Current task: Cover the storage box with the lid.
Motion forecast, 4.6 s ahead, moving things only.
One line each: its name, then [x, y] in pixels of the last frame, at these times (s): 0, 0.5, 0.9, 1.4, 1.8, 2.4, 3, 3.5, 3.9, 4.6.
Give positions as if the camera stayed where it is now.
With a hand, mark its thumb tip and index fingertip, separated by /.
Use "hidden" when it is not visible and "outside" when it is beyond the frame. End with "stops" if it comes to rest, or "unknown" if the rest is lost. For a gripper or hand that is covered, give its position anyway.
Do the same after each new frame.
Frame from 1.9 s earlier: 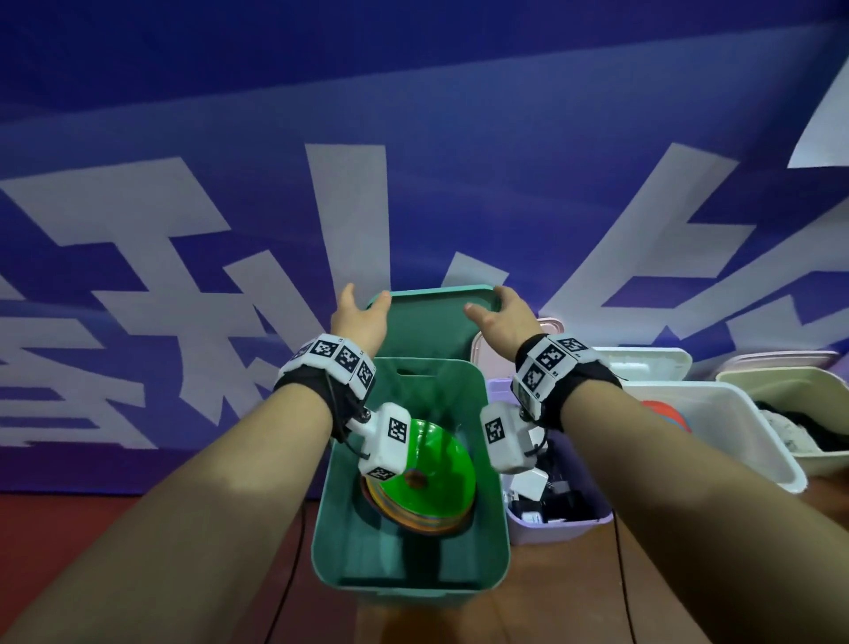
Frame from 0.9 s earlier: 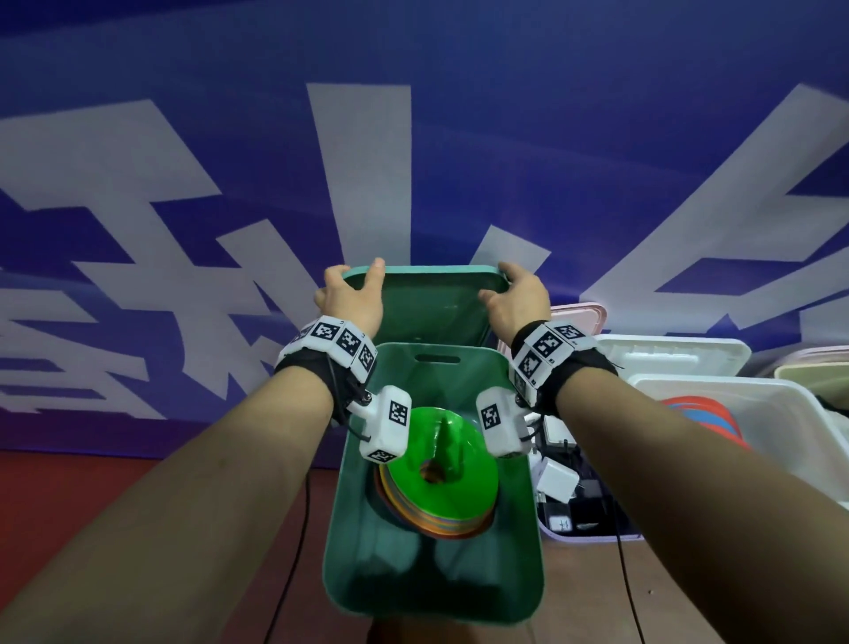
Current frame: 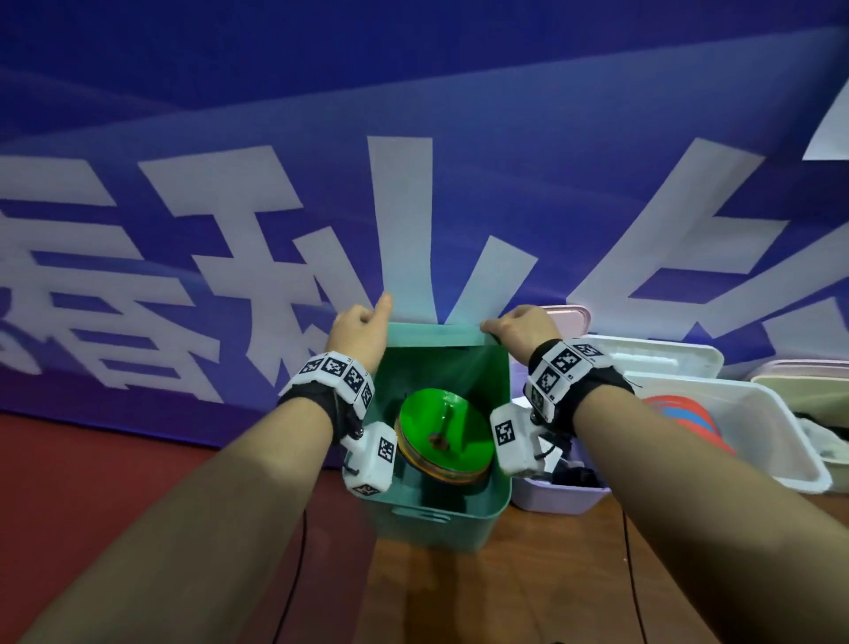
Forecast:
green box lid: [435, 336] [444, 381] [441, 410] [437, 411] [437, 414] [437, 415] [435, 414] [427, 413] stops
left hand: [385, 294]/[376, 333] [401, 371]/[377, 369] [395, 413]/[373, 399] [380, 420]/[363, 400] [402, 430]/[376, 401] [403, 435]/[377, 402] [403, 436]/[379, 403] [405, 439]/[379, 410] [484, 357]/[463, 342] [540, 312]/[527, 315]
right hand: [483, 327]/[495, 333] [500, 408]/[500, 412] [497, 446]/[509, 439] [493, 447]/[503, 443] [479, 442]/[491, 429] [478, 445]/[495, 425] [475, 446]/[498, 425] [481, 443]/[492, 430] [555, 387]/[557, 393] [577, 312]/[585, 311]

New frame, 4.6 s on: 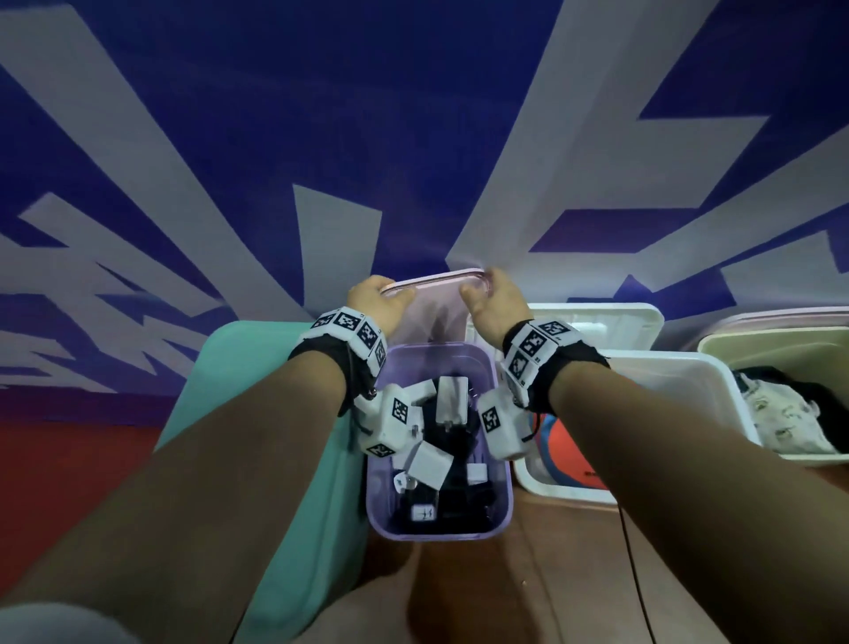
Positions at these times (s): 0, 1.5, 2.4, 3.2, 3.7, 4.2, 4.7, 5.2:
pink box lid: [435, 309] [436, 436] [437, 428] [437, 429] [436, 432] [428, 425] stops
left hand: [411, 285]/[399, 288] [425, 474]/[390, 452] [433, 467]/[409, 427] [425, 468]/[409, 426] [424, 472]/[408, 428] [431, 472]/[411, 429] [469, 411]/[442, 370] [541, 325]/[499, 303]
right hand: [460, 283]/[480, 273] [485, 482]/[493, 451] [453, 458]/[466, 410] [455, 457]/[465, 409] [451, 458]/[456, 412] [461, 449]/[461, 412] [569, 404]/[573, 376] [649, 339]/[661, 324]

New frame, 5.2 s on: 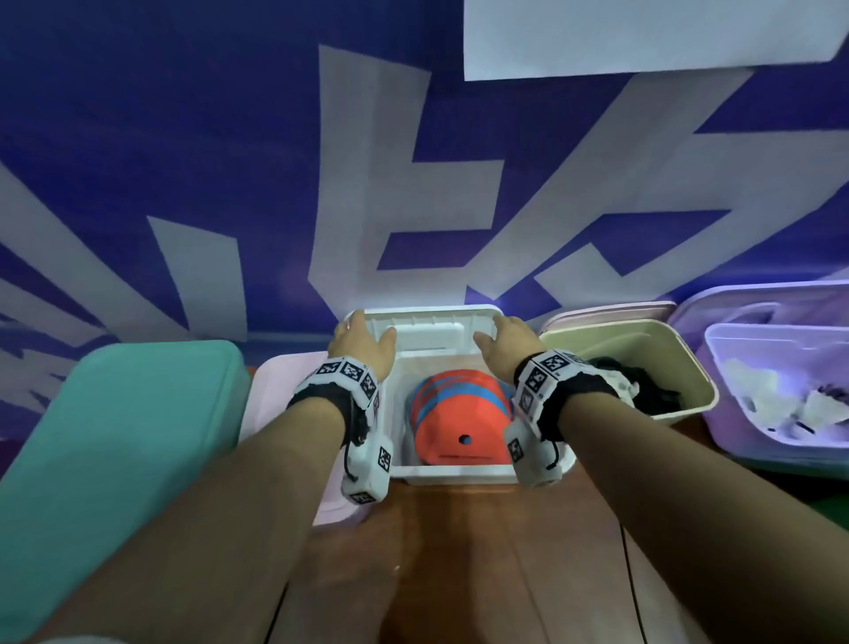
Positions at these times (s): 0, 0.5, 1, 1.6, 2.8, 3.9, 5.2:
white lid with gray handle: [427, 333] [427, 332] [432, 332] [462, 330] [466, 404] [459, 407] [468, 417]
left hand: [389, 328]/[359, 312] [395, 318]/[354, 304] [401, 315]/[364, 302] [409, 326]/[385, 324] [444, 420]/[412, 386] [439, 430]/[404, 396] [433, 443]/[410, 399]
right hand: [476, 333]/[493, 322] [477, 313]/[506, 303] [470, 315]/[507, 299] [519, 306]/[544, 293] [535, 409]/[548, 385] [537, 418]/[551, 390] [556, 425]/[570, 424]

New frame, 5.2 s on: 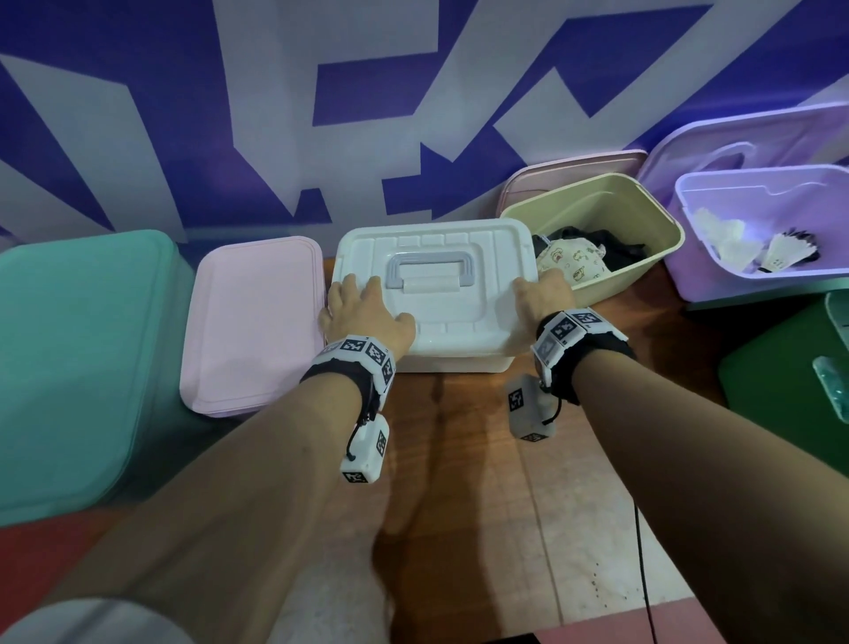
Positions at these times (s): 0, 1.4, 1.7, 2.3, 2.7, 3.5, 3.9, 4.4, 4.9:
white lid with gray handle: [435, 287] [433, 273] [428, 274] [425, 270] stops
beige storage box with cloths: [593, 236] [593, 236] [593, 236] [593, 236] [593, 236] [593, 236] [593, 236] [613, 218] [635, 249]
left hand: [399, 313]/[372, 274] [407, 291]/[370, 262] [393, 296]/[360, 265] [409, 286]/[370, 254] [404, 290]/[362, 257] [419, 278]/[377, 242] [422, 281]/[379, 242] stops
right hand: [524, 281]/[539, 283] [512, 250]/[510, 253] [515, 258]/[519, 252] [514, 258]/[517, 226] [507, 256]/[507, 223] [501, 243]/[501, 217] [503, 246]/[503, 213] [508, 252]/[509, 219] [505, 249]/[507, 222]

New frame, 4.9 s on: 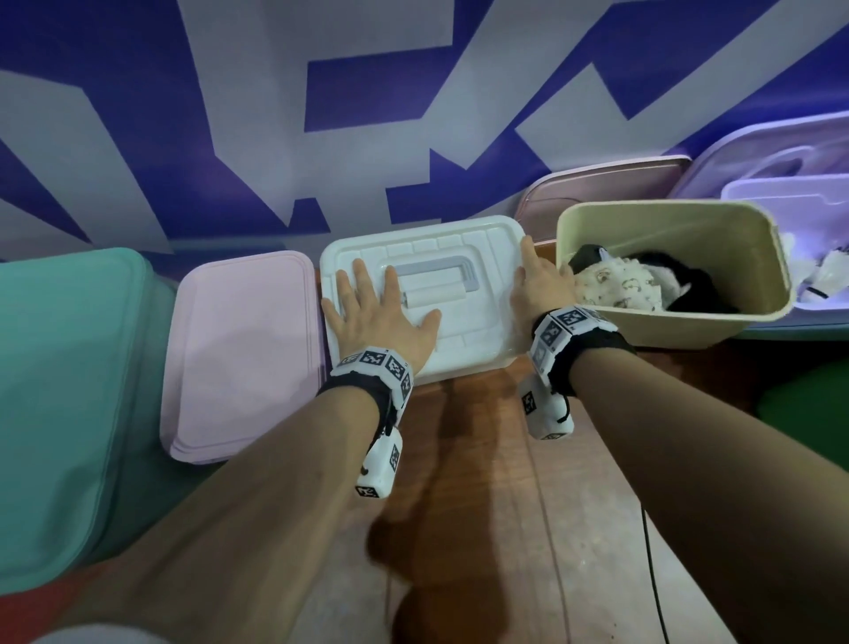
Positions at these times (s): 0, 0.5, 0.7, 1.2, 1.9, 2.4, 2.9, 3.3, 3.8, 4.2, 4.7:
pink box lid: [600, 186] [600, 186] [600, 186] [600, 186] [600, 186] [600, 186] [613, 180] [613, 185] [606, 171] [648, 181] [644, 253]
beige storage box with cloths: [671, 271] [656, 275] [645, 264] [631, 265] stops
left hand: [435, 308]/[387, 262] [433, 308]/[387, 263] [429, 308]/[382, 263] [426, 308]/[381, 263] [425, 309]/[383, 266] [495, 238]/[457, 212] [574, 188]/[536, 170] [562, 177]/[554, 182] [574, 152]/[547, 159] [586, 182]/[579, 216] [589, 286]/[571, 257]
right hand: [523, 270]/[526, 237] [523, 275]/[530, 242] [517, 275]/[521, 245] [517, 281]/[511, 249] [526, 291]/[505, 253] [578, 231]/[575, 222] [677, 178]/[680, 156] [663, 185]/[679, 156] [674, 156]/[682, 146] [753, 167]/[739, 185] [743, 292]/[750, 272]

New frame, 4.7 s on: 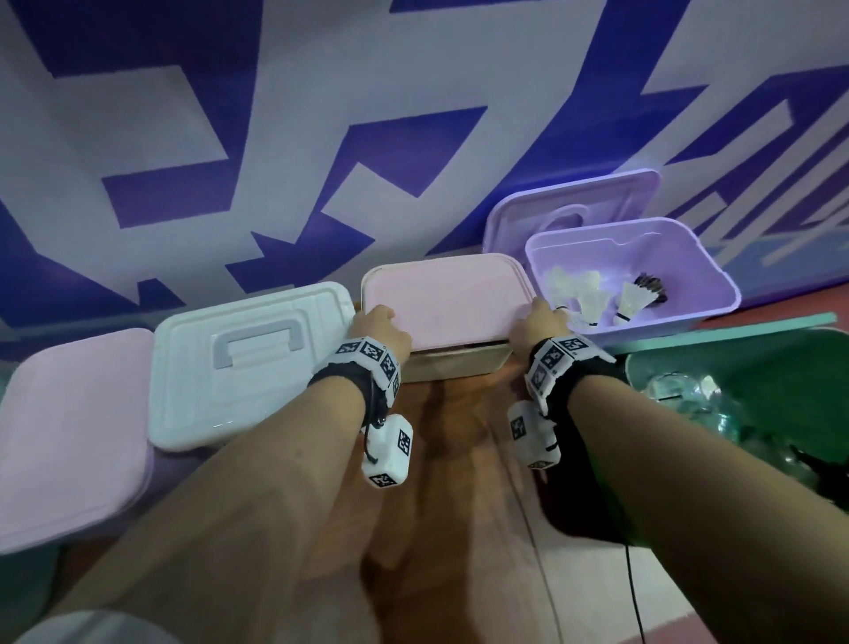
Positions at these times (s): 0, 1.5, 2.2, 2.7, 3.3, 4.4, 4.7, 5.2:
left hand: [400, 335]/[390, 311] [410, 307]/[384, 290] [408, 306]/[382, 289] [401, 301]/[373, 288] [422, 310]/[380, 306] [435, 311]/[406, 282] [435, 311]/[407, 283] [436, 312]/[414, 282]
right hand: [525, 327]/[536, 309] [506, 300]/[525, 283] [494, 299]/[519, 289] [489, 295]/[511, 292] [486, 299]/[512, 281] [471, 297]/[491, 272] stops

